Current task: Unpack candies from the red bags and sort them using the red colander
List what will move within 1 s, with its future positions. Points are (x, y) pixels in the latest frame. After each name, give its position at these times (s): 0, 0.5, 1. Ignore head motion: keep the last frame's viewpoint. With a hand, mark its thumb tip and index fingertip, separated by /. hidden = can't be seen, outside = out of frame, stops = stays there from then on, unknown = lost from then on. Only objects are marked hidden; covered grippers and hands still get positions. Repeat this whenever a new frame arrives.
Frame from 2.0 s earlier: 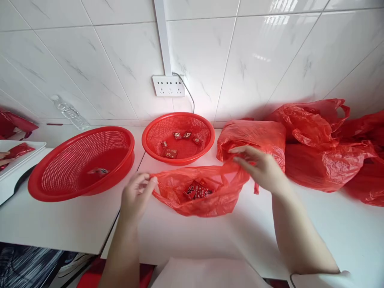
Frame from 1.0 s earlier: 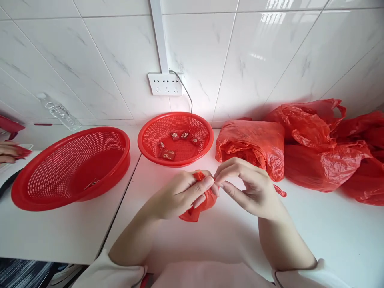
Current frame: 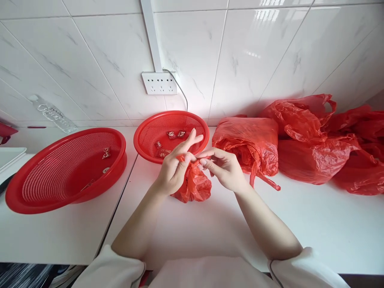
small red plastic bag of candies: (193, 182) (204, 170) (214, 181)
left hand: (189, 156)/(197, 132) (170, 150)/(172, 165) (180, 165)/(175, 175)
right hand: (204, 162)/(199, 154) (242, 146)/(242, 142) (248, 153)/(242, 151)

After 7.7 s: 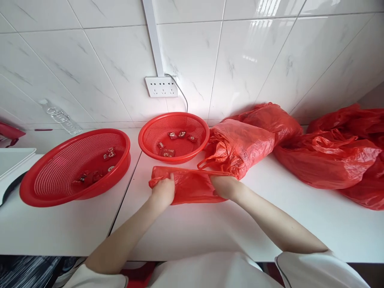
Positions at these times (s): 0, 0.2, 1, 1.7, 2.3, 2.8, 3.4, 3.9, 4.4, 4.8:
thin red plastic bag: (192, 186) (192, 189) (189, 186) (186, 178) stops
red plastic colander: (174, 138) (174, 138) (174, 138) (175, 134) (185, 126) (187, 125) (174, 121) (168, 120) (170, 122) (171, 123)
large red patterned candy packet: (169, 153) (169, 153) (169, 153) (169, 153) hidden hidden (196, 148) stops
left hand: (172, 190)/(174, 176) (173, 194)/(177, 175) (166, 161)/(172, 164) (172, 165)/(176, 163) (182, 173)/(185, 166) (179, 172)/(183, 169) (173, 168)/(177, 162) (171, 166)/(174, 162) (172, 167)/(175, 165) (172, 167)/(175, 166)

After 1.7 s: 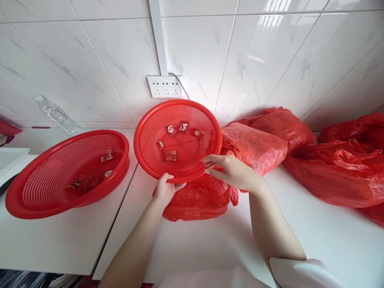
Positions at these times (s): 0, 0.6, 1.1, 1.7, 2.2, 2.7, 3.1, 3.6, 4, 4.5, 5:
red plastic colander: (178, 141) (190, 131) (192, 130) (178, 126) (171, 125) (174, 127) (175, 129) (175, 129) (175, 129) (180, 128) (177, 128)
large red patterned candy packet: (170, 155) hidden hidden (201, 156) (201, 156) (201, 157) (201, 157) (200, 154) (196, 160) (201, 198) (201, 198)
left hand: (174, 174)/(178, 171) (184, 183)/(188, 175) (182, 182)/(185, 179) (175, 177)/(180, 170) (172, 175)/(176, 169) (174, 175)/(177, 174) (174, 175)/(177, 174) (174, 175)/(178, 172) (174, 175)/(178, 173) (177, 178)/(182, 173) (174, 176)/(178, 172)
right hand: (209, 170)/(201, 164) (178, 177)/(176, 159) (186, 164)/(182, 162) (198, 153)/(194, 156) (203, 148)/(198, 154) (201, 152)/(200, 158) (200, 154)/(196, 154) (199, 155)/(196, 154) (196, 164)/(191, 161) (190, 182)/(185, 168) (199, 162)/(194, 162)

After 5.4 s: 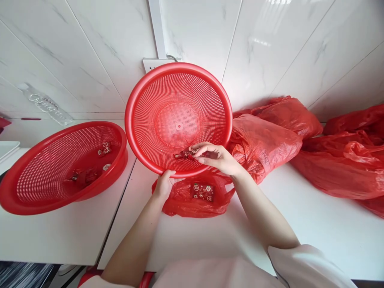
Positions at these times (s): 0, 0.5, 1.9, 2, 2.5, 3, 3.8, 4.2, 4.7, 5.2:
small red and white wrapped candy: (196, 152) (198, 143) (181, 190) stops
small red and white wrapped candy: hidden hidden hidden hidden (196, 151) (197, 151) (201, 152) (195, 153) (196, 160) (191, 151)
right hand: (201, 157)/(196, 156) (200, 153)/(202, 135) (184, 179)/(178, 163) (187, 177)/(179, 167) (197, 151)/(194, 154) (196, 153)/(195, 157) (198, 152)/(194, 154) (194, 157)/(190, 154) (196, 155)/(196, 162) (195, 155)/(192, 154)

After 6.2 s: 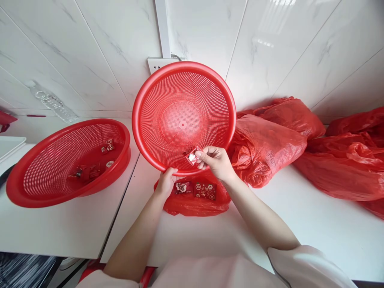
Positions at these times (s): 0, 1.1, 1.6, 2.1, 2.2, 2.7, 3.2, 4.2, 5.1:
small red and white wrapped candy: (194, 156) (194, 155) (193, 159) (236, 204) (237, 206) (232, 209) (230, 217) (209, 175) (201, 194)
right hand: (197, 153)/(199, 159) (198, 155)/(193, 147) (199, 162)/(193, 154) (239, 215)/(233, 198) (239, 215)/(233, 198) (240, 219)/(231, 205) (237, 223)/(226, 217) (210, 180)/(205, 180) (200, 153)/(198, 146)

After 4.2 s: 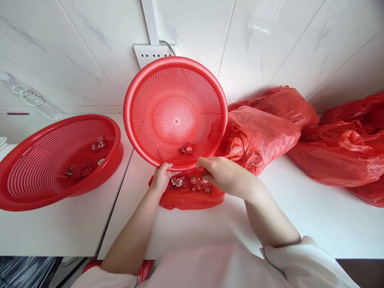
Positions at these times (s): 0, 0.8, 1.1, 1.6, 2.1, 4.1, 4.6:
red plastic colander: (176, 114) (173, 113) (172, 113) (185, 114) (171, 110) outside (15, 215)
red plastic colander: (60, 162) (60, 162) (60, 162) (60, 162) (60, 162) (160, 130) (156, 133)
small red and white wrapped candy: (202, 170) (195, 189) (195, 189) hidden hidden hidden hidden
small red and white wrapped candy: (188, 149) (192, 148) (191, 162) (189, 181) (189, 181) hidden hidden
small red and white wrapped candy: (182, 150) (182, 150) (182, 150) (187, 153) (190, 156) (183, 181) (183, 181)
right hand: (204, 174)/(198, 175) (193, 148)/(191, 140) (191, 163)/(189, 159) (190, 154)/(187, 151) (191, 153)/(190, 157) (115, 233)/(114, 214) (88, 215)/(88, 196)

